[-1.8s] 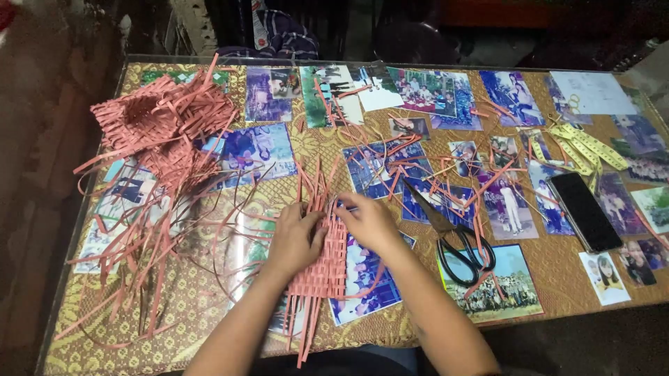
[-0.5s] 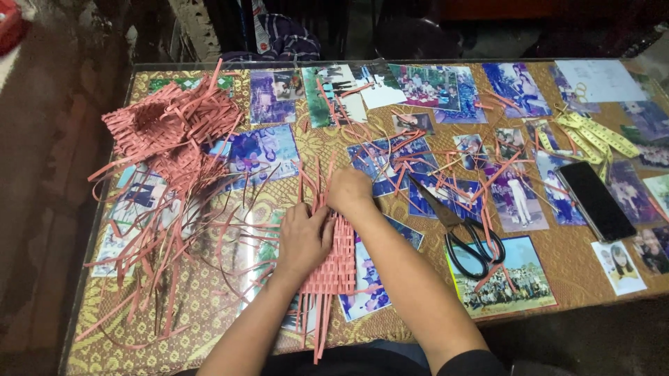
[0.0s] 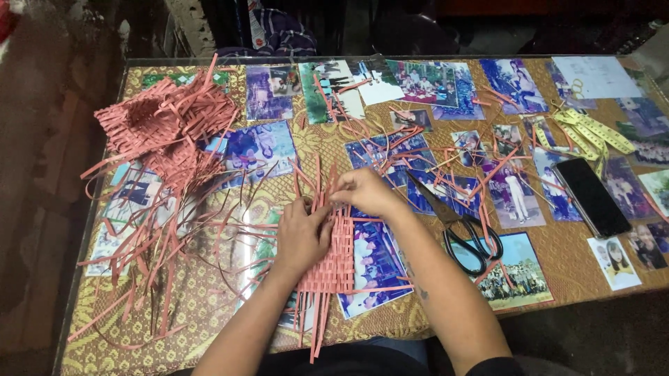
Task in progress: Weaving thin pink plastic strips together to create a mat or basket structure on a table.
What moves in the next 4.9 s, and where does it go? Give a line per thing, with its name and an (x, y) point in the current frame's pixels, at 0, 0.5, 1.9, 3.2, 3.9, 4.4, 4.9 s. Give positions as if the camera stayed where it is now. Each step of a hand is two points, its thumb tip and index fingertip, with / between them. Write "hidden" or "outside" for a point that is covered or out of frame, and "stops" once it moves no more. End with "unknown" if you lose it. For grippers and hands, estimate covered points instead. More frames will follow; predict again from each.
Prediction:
flat pink woven mat: (327, 251) (325, 257) (321, 259) (322, 259) (319, 233) (288, 212) (284, 223)
left hand: (332, 224)/(329, 211) (337, 213)/(334, 211) (340, 236)/(335, 209) (340, 254)/(337, 238) (313, 250)/(312, 244) (290, 231)/(307, 231) (303, 236)/(307, 247)
right hand: (331, 199)/(332, 192) (361, 208)/(363, 197) (352, 214)/(345, 211) (346, 242)/(351, 239) (348, 228)/(348, 225) (332, 233)/(333, 233) (333, 252)/(326, 237)

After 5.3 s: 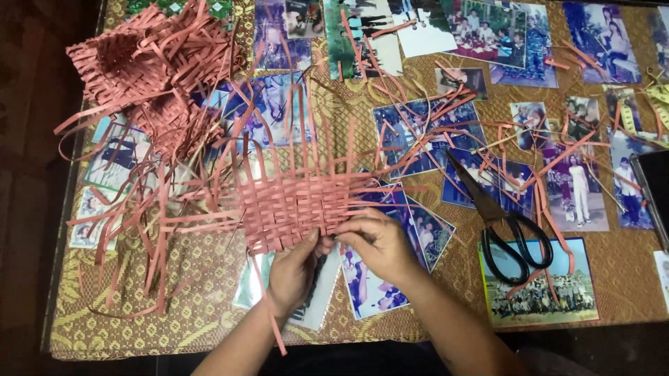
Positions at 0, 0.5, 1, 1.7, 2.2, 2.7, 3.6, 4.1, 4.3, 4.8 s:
flat pink woven mat: (295, 211) (297, 211) (300, 214) (305, 216) (306, 219) (301, 217) (314, 227) stops
left hand: (313, 236)/(328, 240) (321, 234)/(330, 237) (321, 235)/(331, 237) (325, 239)/(337, 240) (328, 239)/(343, 240) (322, 239)/(336, 245) (327, 246)/(315, 282) (323, 253)/(333, 248) (320, 273)/(323, 248) (322, 259)/(334, 250)
right hand: (341, 235)/(338, 229) (344, 234)/(346, 236) (345, 232)/(350, 240) (348, 234)/(355, 240) (348, 238)/(347, 238) (347, 259)/(349, 243) (351, 247)/(360, 255) (355, 249)/(369, 261) (355, 250)/(366, 262) (357, 248)/(363, 259)

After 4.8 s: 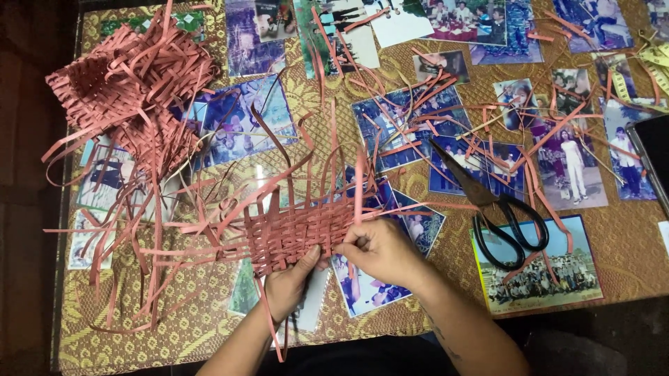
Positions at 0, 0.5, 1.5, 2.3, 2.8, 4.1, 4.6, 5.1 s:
flat pink woven mat: (299, 234) (283, 225) (292, 230) (276, 221) (284, 225) (286, 229) (280, 222) (278, 222)
left hand: (312, 260)/(324, 250) (304, 240)/(311, 241) (310, 247)/(319, 247) (296, 237)/(301, 231) (304, 241)/(314, 246) (307, 244)/(319, 243) (303, 238)/(309, 237) (302, 238)/(297, 212)
right hand: (340, 248)/(347, 259) (324, 250)/(337, 242) (339, 238)/(344, 235) (343, 243)/(336, 238) (341, 245)/(333, 238) (329, 238)/(327, 241) (339, 229)/(340, 227) (335, 233)/(328, 213)

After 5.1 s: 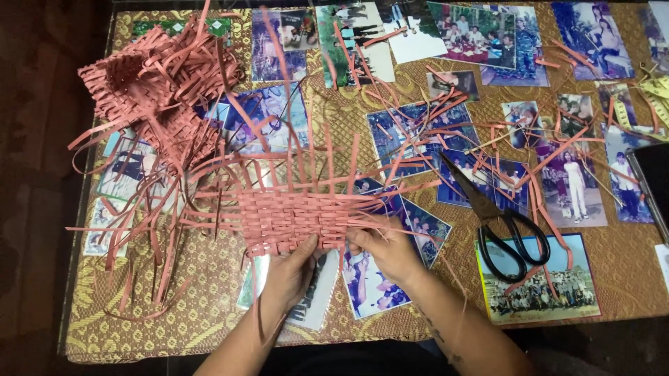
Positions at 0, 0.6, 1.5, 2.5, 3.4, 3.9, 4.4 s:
flat pink woven mat: (294, 220) (343, 217) (336, 269) (338, 266) stops
left hand: (315, 236)/(311, 212) (349, 300)/(352, 285) (347, 245)/(343, 221) (347, 237)/(344, 226) (345, 229)/(345, 217) (350, 211)/(351, 207) (350, 213)/(353, 212)
right hand: (348, 234)/(342, 215) (392, 207)/(387, 206) (344, 218)/(335, 217) (349, 210)/(350, 202) (346, 216)/(346, 214) (357, 206)/(353, 200) (487, 241)/(499, 224)

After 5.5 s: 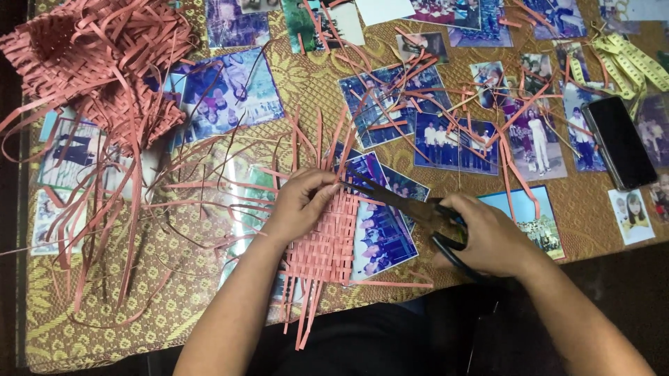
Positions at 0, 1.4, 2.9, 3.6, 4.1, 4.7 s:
flat pink woven mat: (323, 235) (321, 237) (322, 239) (317, 251) (312, 267) (306, 273)
black-handled scissors: (429, 216) (404, 209) (446, 180) (438, 177) stops
left hand: (335, 186)/(341, 184) (337, 189)/(342, 191) (329, 196)/(340, 190) (323, 209)/(336, 204) (330, 271)/(323, 248) (319, 287)/(320, 259)
right hand: (419, 263)/(440, 218) (397, 245)/(414, 218) (446, 203)/(464, 182) (345, 201)/(344, 170) (325, 221)/(327, 220) (337, 243)/(327, 243)

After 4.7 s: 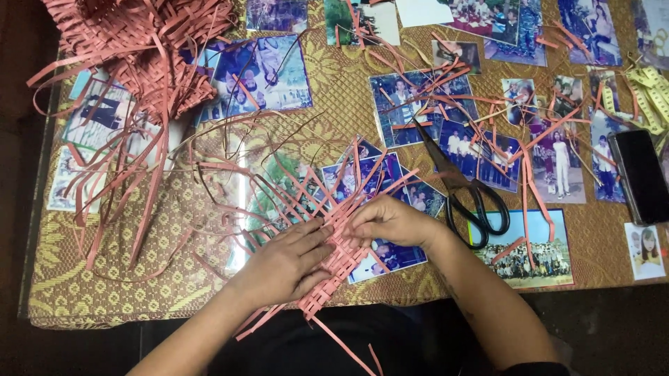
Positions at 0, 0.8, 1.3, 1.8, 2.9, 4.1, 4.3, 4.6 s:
left hand: (330, 276)/(334, 248) (336, 272)/(330, 255) (337, 271)/(330, 254) (338, 274)/(331, 254) (335, 277)/(328, 258) (333, 259)/(334, 253) stops
right hand: (354, 235)/(343, 234) (350, 241)/(355, 245) (351, 236)/(356, 240) (349, 238)/(359, 237) (354, 232)/(360, 244) (348, 237)/(355, 236) (360, 228)/(359, 225) (355, 230)/(357, 224)

